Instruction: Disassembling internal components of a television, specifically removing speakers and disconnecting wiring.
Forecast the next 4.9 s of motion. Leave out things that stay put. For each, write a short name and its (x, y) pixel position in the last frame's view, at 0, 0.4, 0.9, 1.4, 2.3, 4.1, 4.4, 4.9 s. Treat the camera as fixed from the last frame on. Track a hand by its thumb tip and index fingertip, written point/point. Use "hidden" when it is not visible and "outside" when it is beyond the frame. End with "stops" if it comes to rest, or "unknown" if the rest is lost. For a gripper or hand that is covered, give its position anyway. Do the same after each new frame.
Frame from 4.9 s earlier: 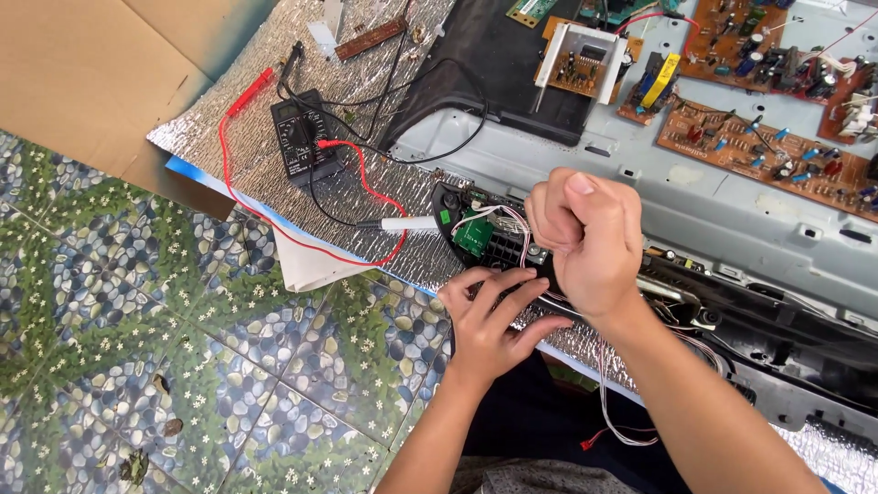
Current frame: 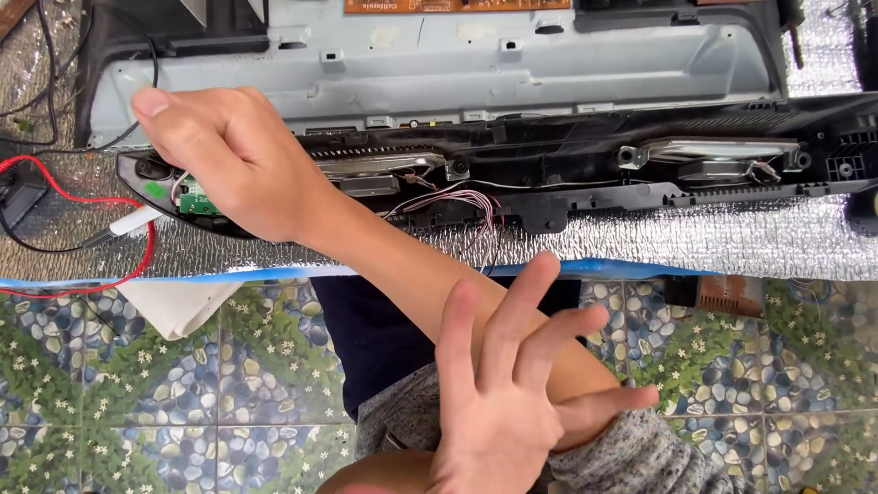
screwdriver with yellowish handle: hidden hidden hidden hidden hidden (233, 141) (205, 154) hidden
left hand: outside/(476, 291) (353, 394)/(478, 245) (338, 415)/(336, 419) (339, 369)/(335, 366) (311, 353)/(299, 357) outside (233, 296)/(183, 253) (290, 201)/(189, 140)
right hand: (153, 106)/(206, 172) (168, 92)/(228, 159) (171, 149)/(233, 199) (199, 126)/(247, 185) (215, 119)/(261, 176) (181, 84)/(245, 152) (148, 91)/(185, 131) (145, 103)/(193, 151)

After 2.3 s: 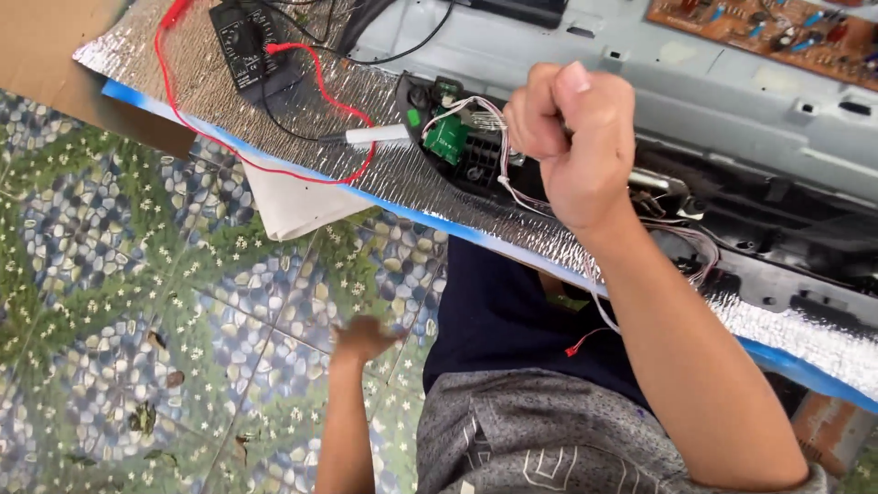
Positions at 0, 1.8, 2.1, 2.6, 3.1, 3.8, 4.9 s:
screwdriver with yellowish handle: hidden (574, 109) (535, 110) hidden hidden (509, 115) (521, 82)
left hand: (400, 310)/(382, 307) outside (467, 246)/(459, 191) (513, 174)/(461, 85) (516, 175)/(468, 94) (515, 179)/(468, 97) (518, 184)/(470, 102)
right hand: (574, 83)/(558, 149) (579, 42)/(567, 123) (535, 36)/(525, 83) (517, 46)/(531, 104) (530, 68)/(572, 119) outside/(584, 67) outside/(501, 62)

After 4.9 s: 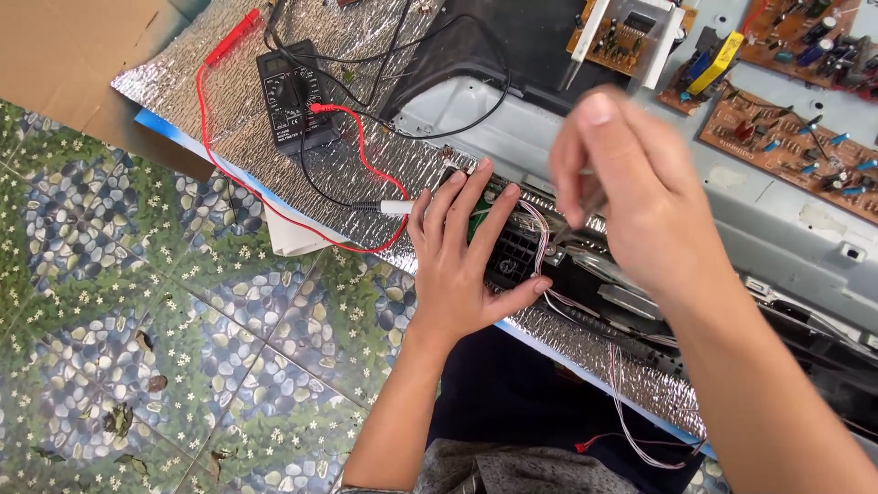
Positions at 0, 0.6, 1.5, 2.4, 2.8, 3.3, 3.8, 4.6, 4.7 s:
screwdriver with yellowish handle: (587, 206) (565, 241) hidden hidden (557, 240) hidden hidden hidden (607, 207)
left hand: (559, 276)/(517, 186) (556, 274)/(517, 189) (559, 269)/(519, 183) (557, 277)/(504, 184) (554, 275)/(501, 185) (555, 274)/(506, 189) (551, 271)/(502, 185) (511, 254)/(500, 193) (508, 252)/(500, 192)
right hand: (594, 107)/(566, 178) (651, 165)/(665, 242) (574, 171)/(597, 243) (559, 163)/(563, 230) (631, 130)/(603, 208) (630, 152)/(598, 239) (615, 141)/(594, 222) (542, 214)/(598, 256) (582, 146)/(556, 196)

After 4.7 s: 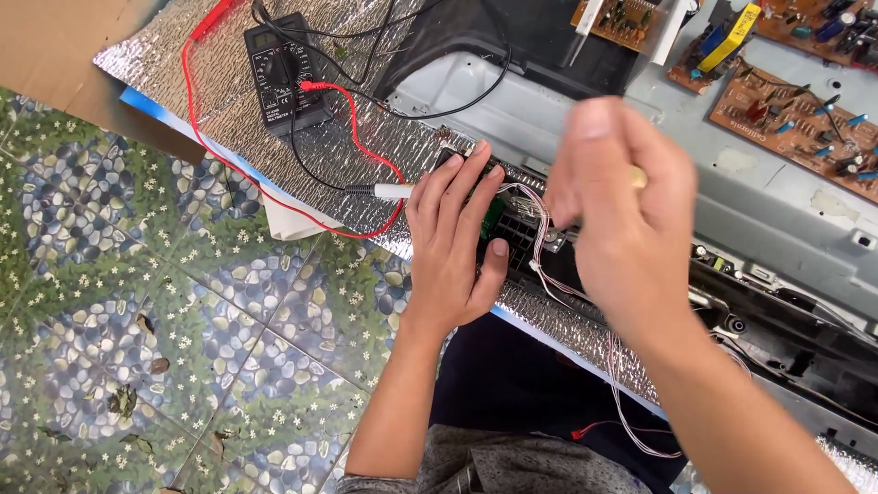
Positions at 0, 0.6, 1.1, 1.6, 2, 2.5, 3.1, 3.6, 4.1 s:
screwdriver with yellowish handle: (617, 188) (641, 196) (662, 204) hidden hidden hidden (587, 205) (580, 212) hidden
right hand: (593, 119)/(562, 175) (621, 152)/(624, 229) (602, 175)/(625, 231) (628, 134)/(664, 203) (620, 145)/(613, 224) (583, 197)/(621, 251) (597, 99)/(577, 176) (673, 99)/(671, 138) (603, 188)/(596, 258)

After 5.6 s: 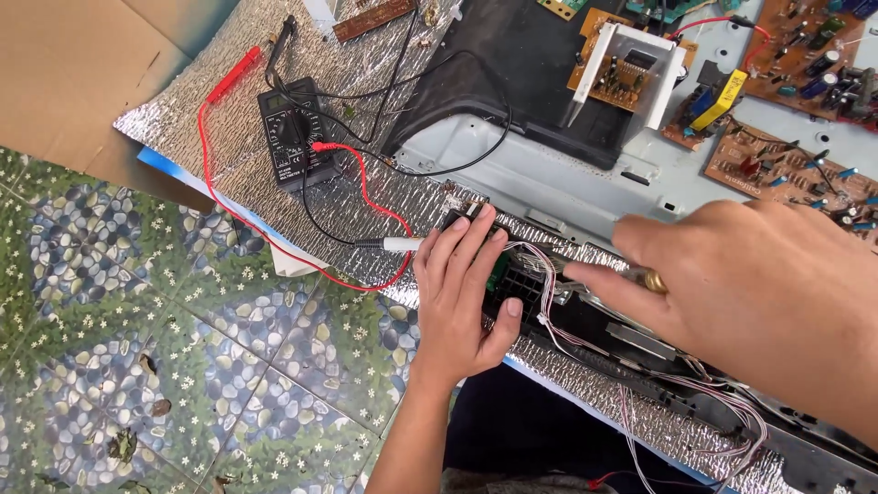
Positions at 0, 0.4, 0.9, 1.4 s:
screwdriver with yellowish handle: (642, 279) (607, 270) hidden hidden
right hand: (588, 275)/(682, 285) (606, 286)/(663, 255) (634, 314)/(614, 275) (637, 306)/(601, 279)

